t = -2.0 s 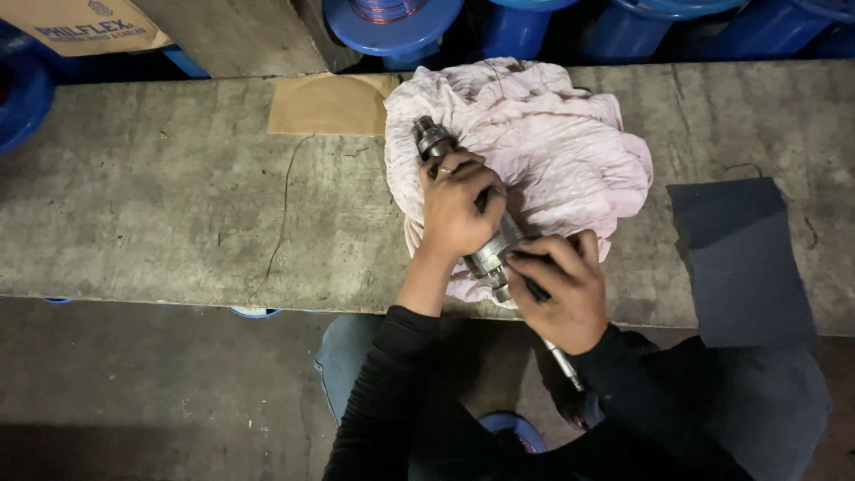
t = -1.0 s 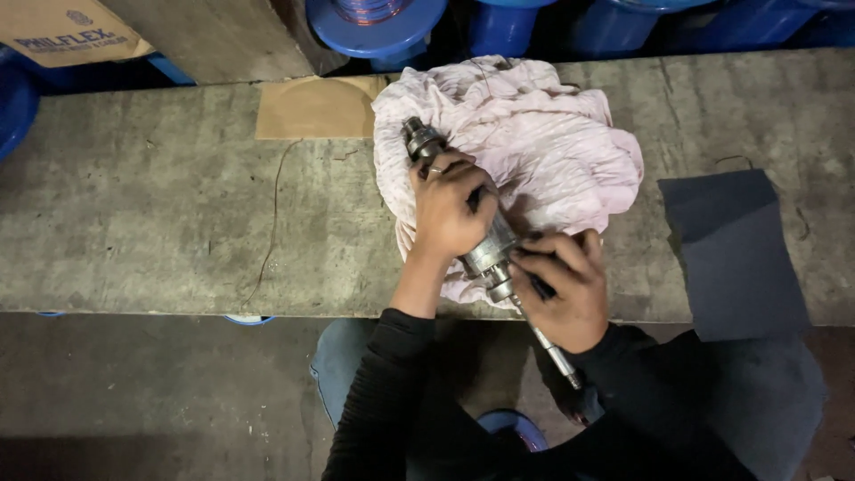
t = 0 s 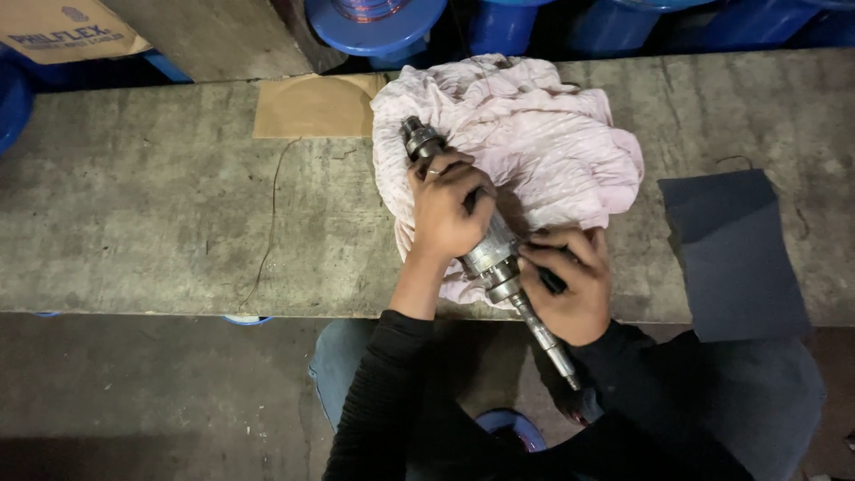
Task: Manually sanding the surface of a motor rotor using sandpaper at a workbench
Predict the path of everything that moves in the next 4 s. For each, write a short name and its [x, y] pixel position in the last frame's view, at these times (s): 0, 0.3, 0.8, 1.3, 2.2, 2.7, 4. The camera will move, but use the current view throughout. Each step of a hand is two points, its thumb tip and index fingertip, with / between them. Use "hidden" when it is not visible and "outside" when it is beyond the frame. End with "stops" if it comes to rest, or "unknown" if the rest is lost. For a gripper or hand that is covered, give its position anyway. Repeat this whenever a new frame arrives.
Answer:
small folded dark sandpaper piece: [548, 275] [545, 269] [529, 281] [539, 273] [531, 278] [528, 282] [545, 280]
left hand: [489, 193]/[489, 199] [490, 191]/[490, 199] [493, 192]/[490, 196] [494, 213]/[495, 208] [498, 202]/[496, 204] stops
right hand: [524, 255]/[520, 254] [518, 253]/[516, 252] [505, 262]/[505, 263] [521, 249]/[514, 253] [509, 257]/[508, 258] [508, 258]/[505, 260] [522, 258]/[520, 263]

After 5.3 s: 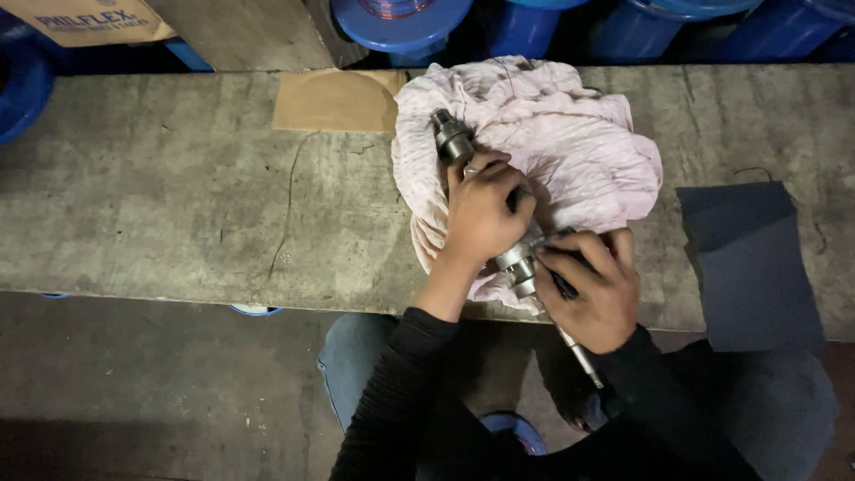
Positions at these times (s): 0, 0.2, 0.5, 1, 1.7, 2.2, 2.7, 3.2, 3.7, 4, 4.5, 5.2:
small folded dark sandpaper piece: [561, 282] [560, 281] [555, 276] [558, 282] [552, 279] [573, 282] [564, 284] [556, 280] [553, 277] [544, 281] [555, 278] [550, 285]

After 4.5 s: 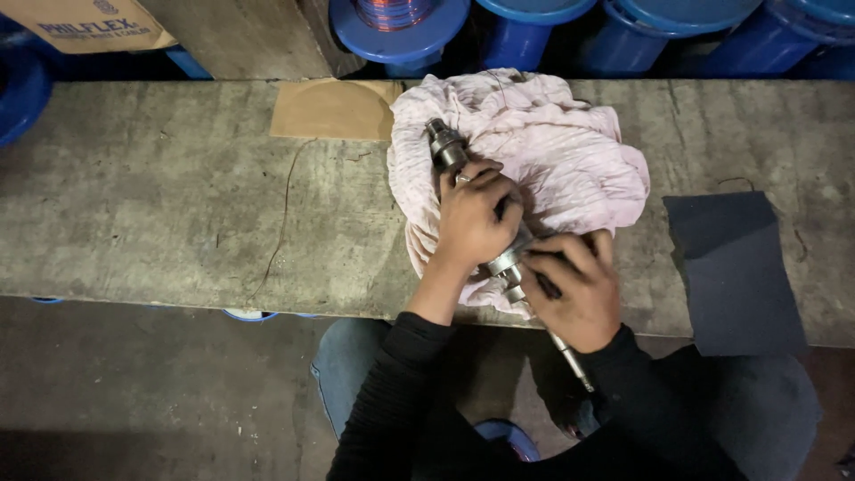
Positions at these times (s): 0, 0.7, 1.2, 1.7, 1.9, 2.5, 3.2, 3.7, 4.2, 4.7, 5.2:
small folded dark sandpaper piece: [545, 282] [540, 289] [531, 300] [531, 303] [549, 291] [559, 283] [553, 291] [553, 300] [568, 273] [536, 295] [563, 273]
left hand: [517, 202]/[515, 205] [517, 202]/[515, 204] [517, 200]/[514, 202] [523, 199]/[517, 195] stops
right hand: [524, 261]/[525, 266] [519, 274]/[519, 273] [513, 280]/[510, 280] [510, 287]/[508, 285] [527, 272]/[525, 268] [530, 266]/[531, 265] [532, 273]/[532, 274] [526, 278]/[526, 280] [538, 253]/[539, 258] [518, 273]/[521, 278] [535, 255]/[540, 258]

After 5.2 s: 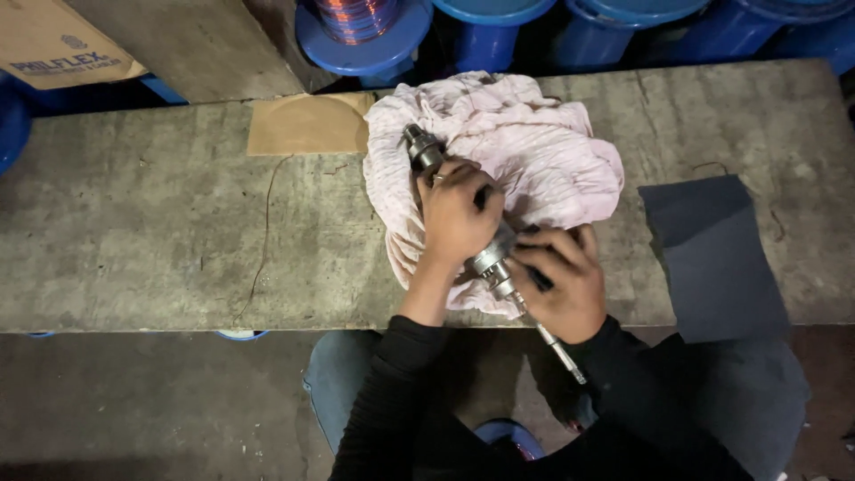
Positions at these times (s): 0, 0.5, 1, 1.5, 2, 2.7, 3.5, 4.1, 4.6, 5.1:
small folded dark sandpaper piece: [537, 274] [557, 264] [563, 258] [517, 292] [513, 294] [524, 283] [535, 276] [514, 287] [525, 282] [573, 258]
left hand: [495, 195]/[495, 193] [499, 192]/[492, 192] [500, 190]/[492, 190] [504, 184]/[497, 182] [501, 179]/[496, 176] [513, 200]/[505, 179] [506, 190]/[503, 185] [506, 194]/[502, 187] [506, 193]/[502, 186] [488, 206]/[488, 194]
right hand: [508, 258]/[513, 261] [529, 245]/[528, 247] [532, 238]/[532, 239] [494, 276]/[493, 279] [492, 278]/[491, 281] [507, 266]/[506, 263] [513, 258]/[513, 258] [501, 273]/[505, 279] [499, 275]/[505, 273] [547, 240]/[549, 247]

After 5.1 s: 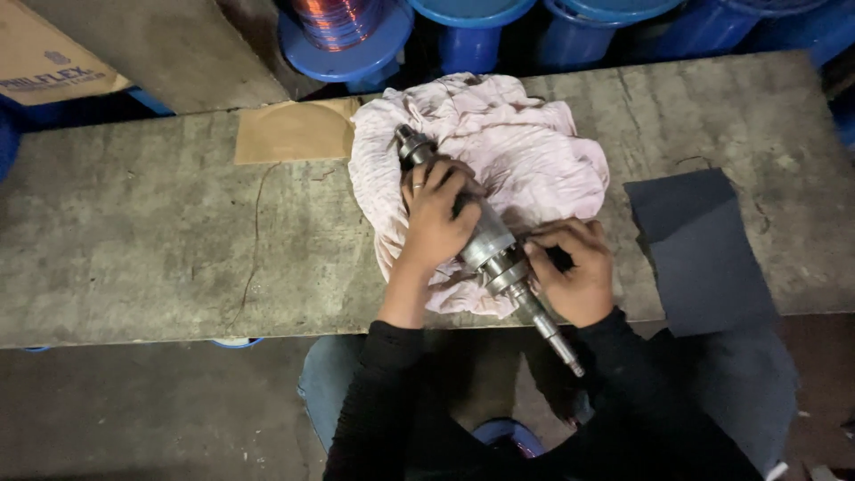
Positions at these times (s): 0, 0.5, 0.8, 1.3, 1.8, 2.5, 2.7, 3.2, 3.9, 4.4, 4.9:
metal motor rotor with shaft: [484, 235] [444, 252] [440, 252] [471, 249] [490, 226] [507, 209] [514, 208] stops
small folded dark sandpaper piece: [557, 255] [565, 250] [564, 250] [574, 247] [596, 238] [604, 247] [577, 236] [566, 243] [575, 228] [565, 236] [571, 230]
left hand: [474, 207]/[473, 194] [471, 291]/[452, 209] [446, 295]/[448, 219] [485, 236]/[479, 201] [471, 255]/[481, 185] [478, 211]/[510, 172] [484, 209]/[518, 168] [487, 214]/[526, 174] [491, 217]/[527, 174] [487, 220]/[523, 177] [483, 218]/[524, 176]
right hand: [531, 238]/[533, 245] [537, 241]/[537, 237] [534, 241]/[536, 238] [539, 240]/[545, 235] [570, 229]/[574, 223] [585, 242]/[581, 224] [553, 236]/[551, 214] [541, 231]/[542, 222] [553, 209]/[550, 210] [537, 226]/[534, 224] [547, 218]/[545, 215]

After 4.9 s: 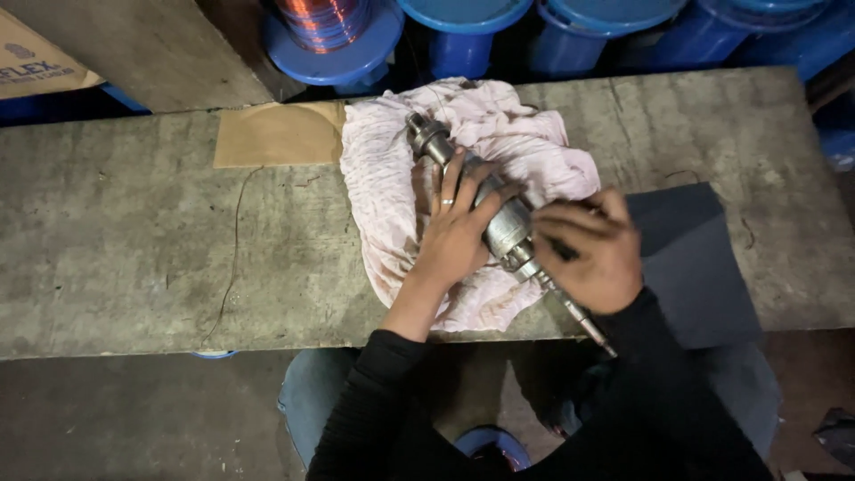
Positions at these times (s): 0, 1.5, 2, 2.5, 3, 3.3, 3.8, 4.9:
small folded dark sandpaper piece: [560, 247] [554, 250] [532, 278] [547, 268] [599, 264] [581, 238] [558, 256] [614, 298]
left hand: [470, 230]/[513, 189] [481, 227]/[515, 188] [479, 230]/[514, 187] [481, 229]/[515, 187] [479, 231]/[517, 186] [476, 226]/[513, 188] [478, 229]/[511, 186] [452, 166]/[439, 164]
right hand: [535, 234]/[533, 231] [534, 236]/[534, 236] [514, 265]/[513, 267] [523, 251]/[523, 253] [566, 248]/[567, 243] [546, 229]/[548, 223] [532, 241]/[528, 240] [614, 310]/[643, 293]

